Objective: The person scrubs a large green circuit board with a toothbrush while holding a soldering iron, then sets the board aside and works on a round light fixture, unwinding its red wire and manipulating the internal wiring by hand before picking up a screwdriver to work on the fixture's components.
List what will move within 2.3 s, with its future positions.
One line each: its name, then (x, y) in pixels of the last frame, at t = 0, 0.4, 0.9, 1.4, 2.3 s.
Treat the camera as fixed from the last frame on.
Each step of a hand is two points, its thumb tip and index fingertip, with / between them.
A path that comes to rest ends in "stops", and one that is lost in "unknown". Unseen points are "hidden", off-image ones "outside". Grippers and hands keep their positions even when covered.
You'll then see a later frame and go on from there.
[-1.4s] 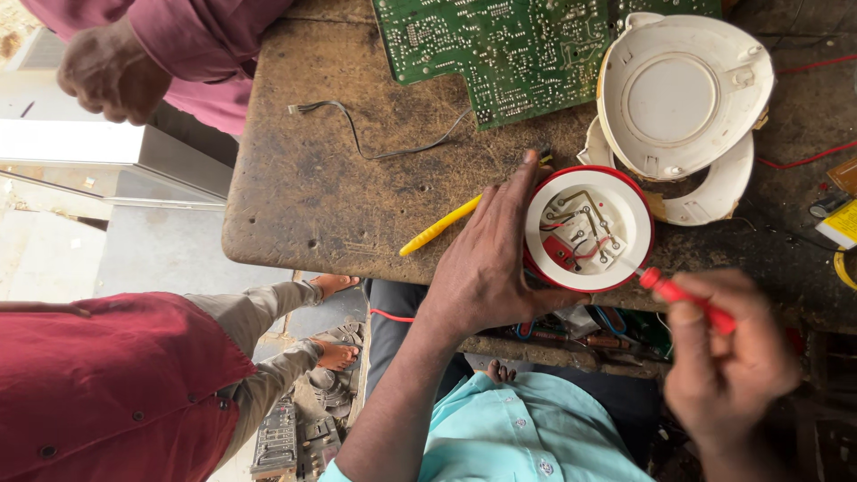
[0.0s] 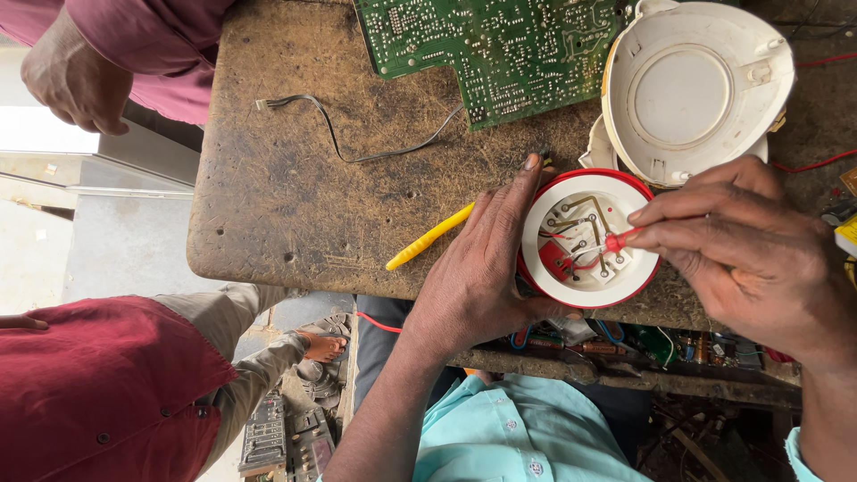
round red and white light fixture: (589, 238) (588, 237) (588, 237) (579, 240) (563, 238)
red-handled screwdriver: (621, 240) (615, 245) (711, 233) (817, 295) (809, 219)
left hand: (570, 319)/(529, 162) (568, 320)/(529, 162) (570, 312)/(521, 155) (571, 311)/(524, 168) (568, 306)/(514, 173)
right hand: (647, 251)/(638, 233) (642, 253)/(633, 233) (750, 242)/(761, 225) (810, 304)/(847, 305) outside

